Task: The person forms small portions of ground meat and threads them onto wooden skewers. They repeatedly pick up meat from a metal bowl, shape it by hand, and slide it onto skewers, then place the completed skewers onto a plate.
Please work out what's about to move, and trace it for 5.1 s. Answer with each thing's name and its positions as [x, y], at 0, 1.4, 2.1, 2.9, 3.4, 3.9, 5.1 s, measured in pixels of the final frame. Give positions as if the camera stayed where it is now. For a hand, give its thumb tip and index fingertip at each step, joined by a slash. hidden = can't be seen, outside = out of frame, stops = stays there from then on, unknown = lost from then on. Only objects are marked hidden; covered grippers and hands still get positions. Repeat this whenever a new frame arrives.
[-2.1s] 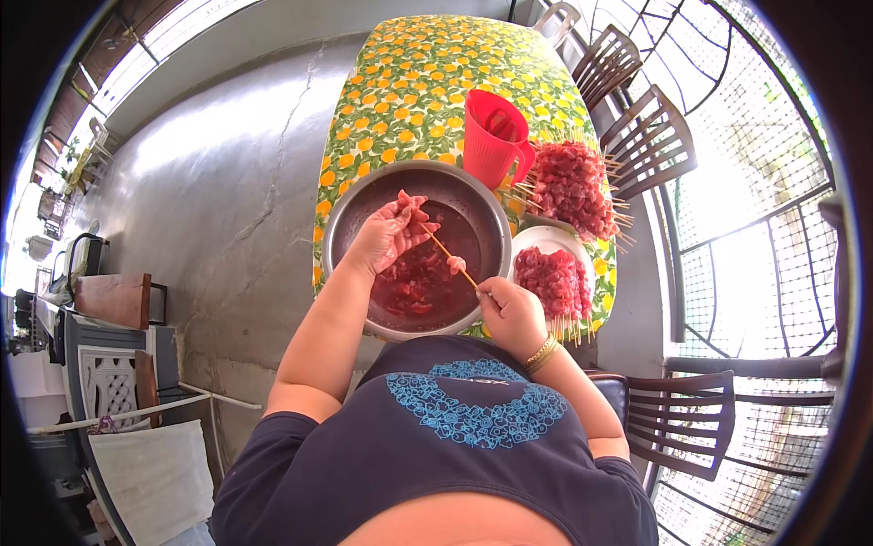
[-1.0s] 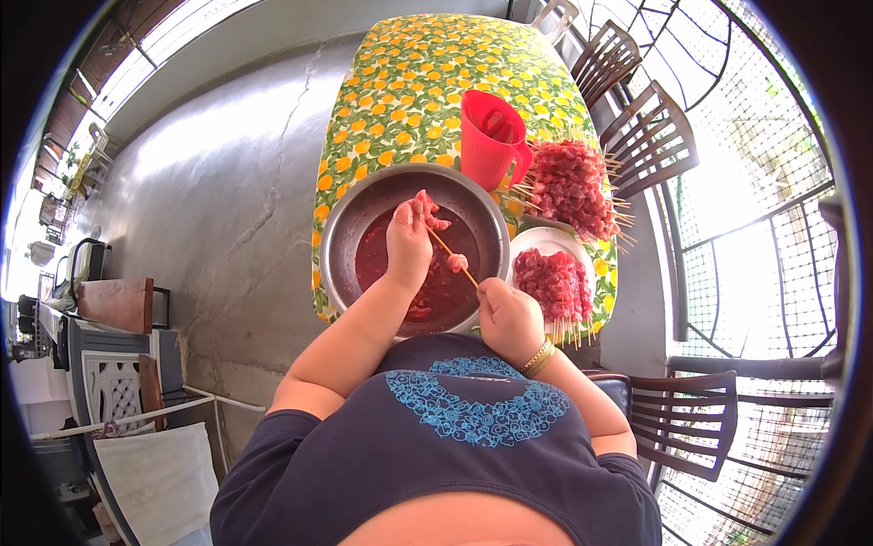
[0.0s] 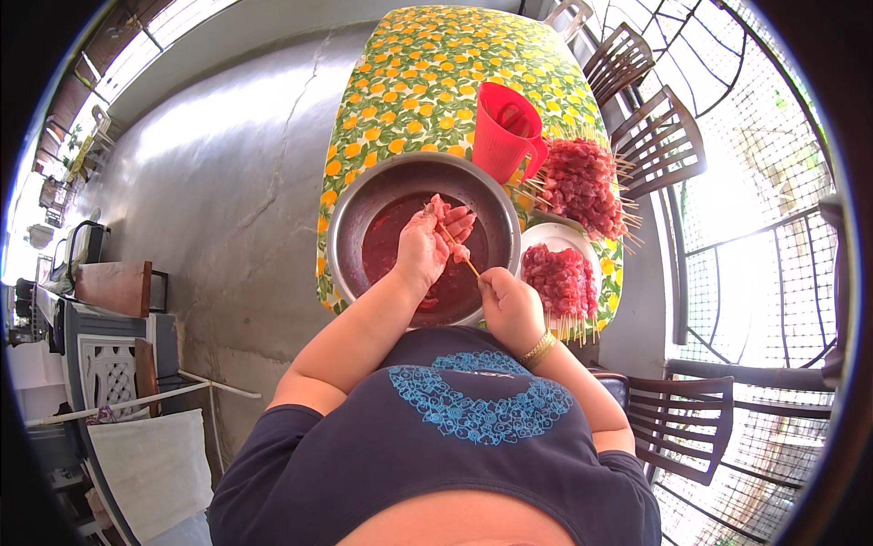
left hand: [429, 202]/[444, 210] [424, 197]/[432, 201] [412, 184]/[432, 186] [427, 190]/[441, 203] [421, 189]/[447, 193] [420, 215]/[450, 202] [423, 202]/[429, 196]
right hand: [486, 287]/[486, 284] [488, 284]/[489, 280] [486, 280]/[487, 278] [476, 283]/[476, 284] [485, 270]/[482, 274] [488, 278]/[481, 285] [490, 276]/[486, 282]

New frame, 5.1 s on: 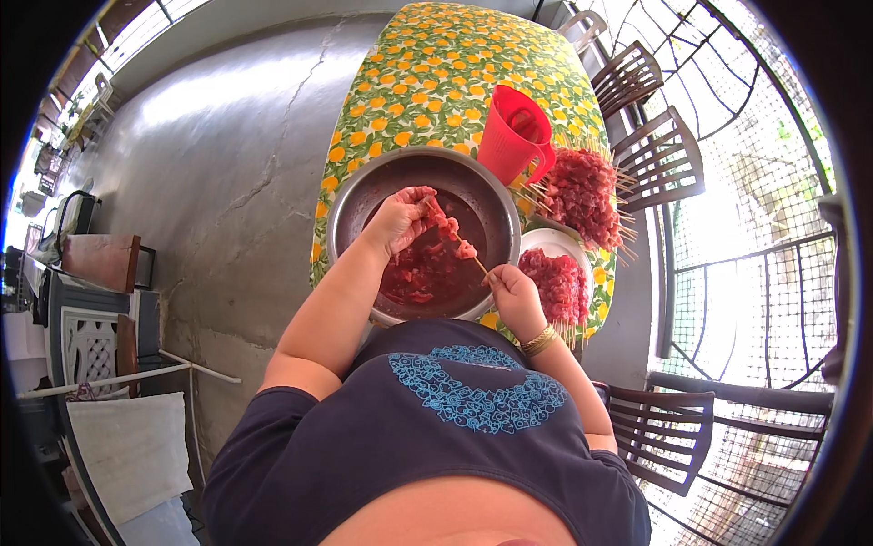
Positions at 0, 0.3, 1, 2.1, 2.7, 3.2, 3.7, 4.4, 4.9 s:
left hand: [428, 197]/[434, 191] [427, 204]/[444, 209] [433, 206]/[444, 206] [425, 197]/[434, 196] [439, 198]/[446, 200] [439, 204]/[450, 203] [431, 200]/[434, 190] [426, 207]/[439, 199] [427, 184]/[445, 195]
right hand: [489, 275]/[484, 281] [487, 278]/[482, 284] [479, 281]/[480, 281] [490, 283]/[487, 287] [482, 283]/[478, 287] [490, 277]/[485, 282] [494, 278]/[490, 282] [487, 282]/[480, 286] [471, 284]/[466, 286]

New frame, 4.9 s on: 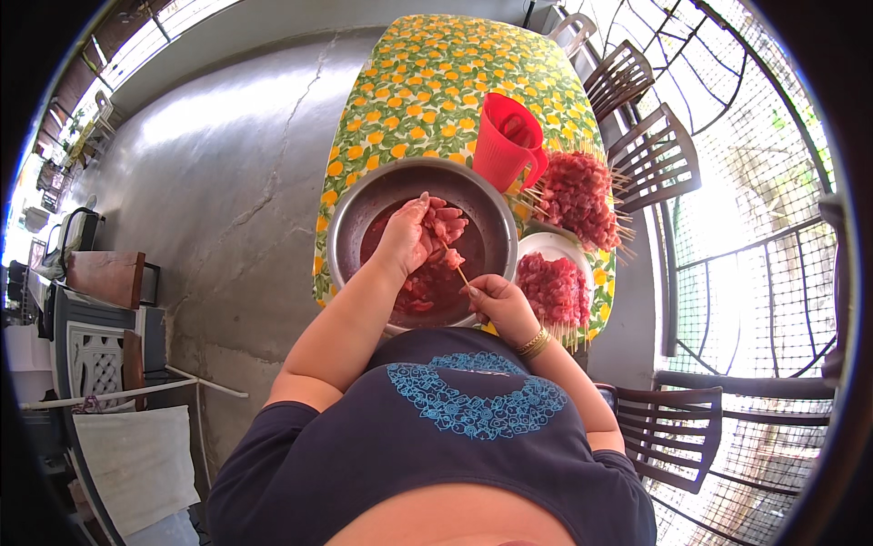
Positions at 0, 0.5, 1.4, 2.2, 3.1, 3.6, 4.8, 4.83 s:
wooden skewer with meat: [452, 257] [454, 247] [466, 250] [471, 256] [454, 262] [450, 261] [428, 255] [428, 255]
raw meat piece: [436, 225] [451, 238] [469, 238] [471, 243] [453, 251] [450, 254] [428, 251] [428, 251]
left hand: [423, 193]/[441, 204] [441, 206]/[459, 222] [457, 205]/[467, 229] [447, 310]/[466, 298] [400, 233]/[405, 237] [408, 264]/[417, 258] [414, 200]/[418, 190] [414, 198]/[418, 190]
right hand: [470, 290]/[465, 292] [469, 279]/[476, 276] [471, 285]/[461, 286] [478, 300]/[469, 290] [451, 302]/[445, 300] [445, 308]/[441, 304] [438, 297]/[439, 303] [438, 298]/[440, 303]

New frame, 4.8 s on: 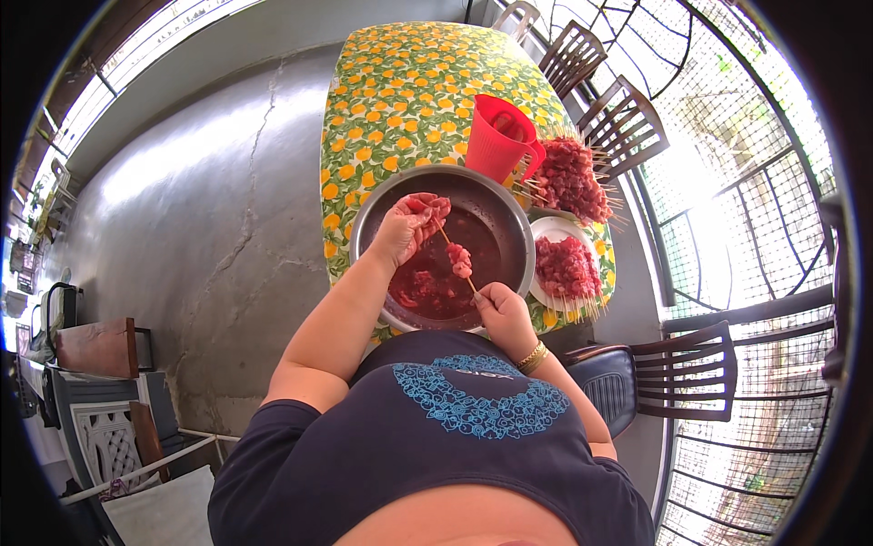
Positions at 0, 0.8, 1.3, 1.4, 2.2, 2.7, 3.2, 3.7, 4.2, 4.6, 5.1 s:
raw meat piece: [426, 207] [439, 212] [439, 211] [443, 213] [435, 211] [448, 213] [457, 223] [463, 231] [452, 220] [467, 233] [460, 221]
left hand: [429, 206]/[432, 198] [430, 192]/[439, 197] [429, 203]/[435, 203] [430, 200]/[440, 203] [425, 182]/[442, 193] [431, 190]/[444, 199] [440, 197]/[453, 209] [450, 204]/[462, 220] [437, 190]/[455, 201] [456, 211]/[467, 222] [468, 214]/[471, 217]

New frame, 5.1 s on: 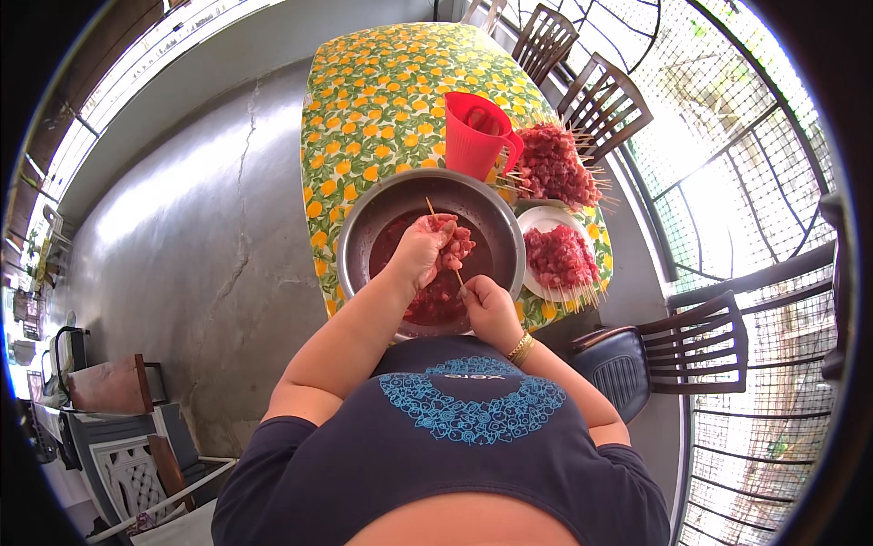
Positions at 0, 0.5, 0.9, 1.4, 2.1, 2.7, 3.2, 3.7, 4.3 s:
wooden skewer with meat: [449, 251] [452, 248] [453, 244] [455, 242] [450, 244] [448, 243] [457, 236] [467, 226] [496, 230]
raw meat piece: [443, 225] [445, 221] [443, 225] [446, 222] [440, 222] [439, 221] [448, 217] [455, 210] [486, 213]
left hand: [449, 217]/[454, 219] [449, 216]/[456, 218] [460, 234]/[463, 229] [464, 235]/[469, 232] [449, 216]/[455, 225] [445, 213]/[454, 225] [461, 226]/[465, 226] [474, 228]/[477, 216] [435, 224]/[424, 221]
right hand: [464, 290]/[465, 293] [468, 289]/[469, 293] [470, 284]/[471, 287] [470, 284]/[471, 288] [470, 287]/[467, 288] [466, 289]/[462, 290] [477, 281]/[476, 285] [493, 268]/[493, 273] [519, 269]/[517, 271]

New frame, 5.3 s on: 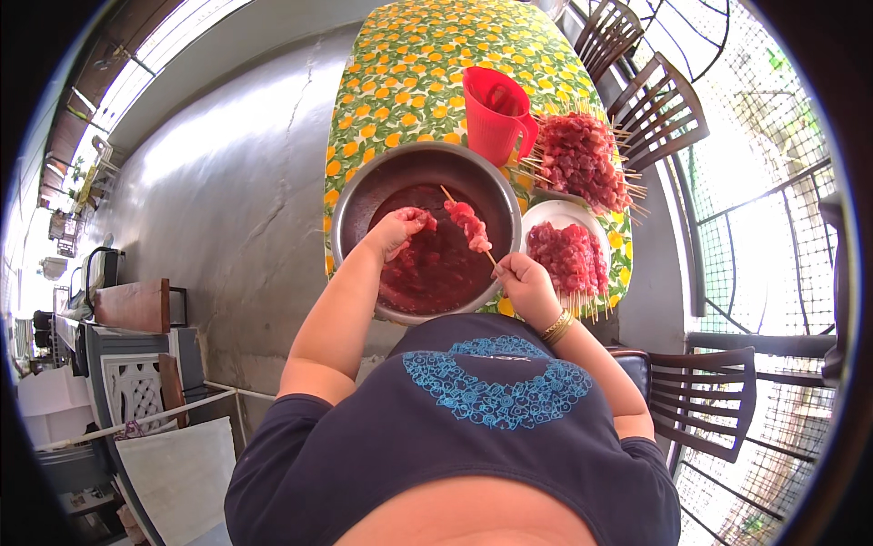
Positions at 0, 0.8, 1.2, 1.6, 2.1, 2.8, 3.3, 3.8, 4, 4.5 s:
wooden skewer with meat: [471, 228] [455, 231] [453, 233] [459, 232] [463, 238] [472, 236] [487, 227] [490, 228] [475, 228] [462, 235]
raw meat piece: [472, 228] [458, 231] [457, 234] [464, 235] [466, 240] [475, 236] [492, 232] [494, 232] [481, 233] [468, 239]
raw meat piece: [460, 213] [445, 219] [443, 222] [449, 221] [453, 227] [471, 222] [483, 219] [484, 218] [469, 220] [453, 226]
raw meat piece: [426, 221] [416, 194] [424, 200] [432, 196] [444, 205] [455, 208] [472, 202] [474, 203] [458, 205] [442, 213]
raw meat piece: hidden hidden hidden hidden hidden hidden hidden hidden [427, 217] [425, 198]
left hand: [425, 217]/[430, 221] [415, 181]/[421, 185] [414, 182]/[424, 187] [421, 176]/[436, 184] [428, 187]/[442, 193] [465, 208]/[472, 209] [456, 204]/[455, 197] [445, 254]/[454, 248] [431, 213]/[434, 208] [425, 193]/[430, 190]
right hand: [497, 268]/[497, 273] [487, 270]/[490, 272] [486, 271]/[490, 272] [491, 274]/[494, 274] [494, 276]/[498, 277] [495, 276]/[497, 277] [513, 277]/[513, 279] [516, 278]/[517, 280] [505, 275]/[506, 277] [496, 277]/[498, 277]

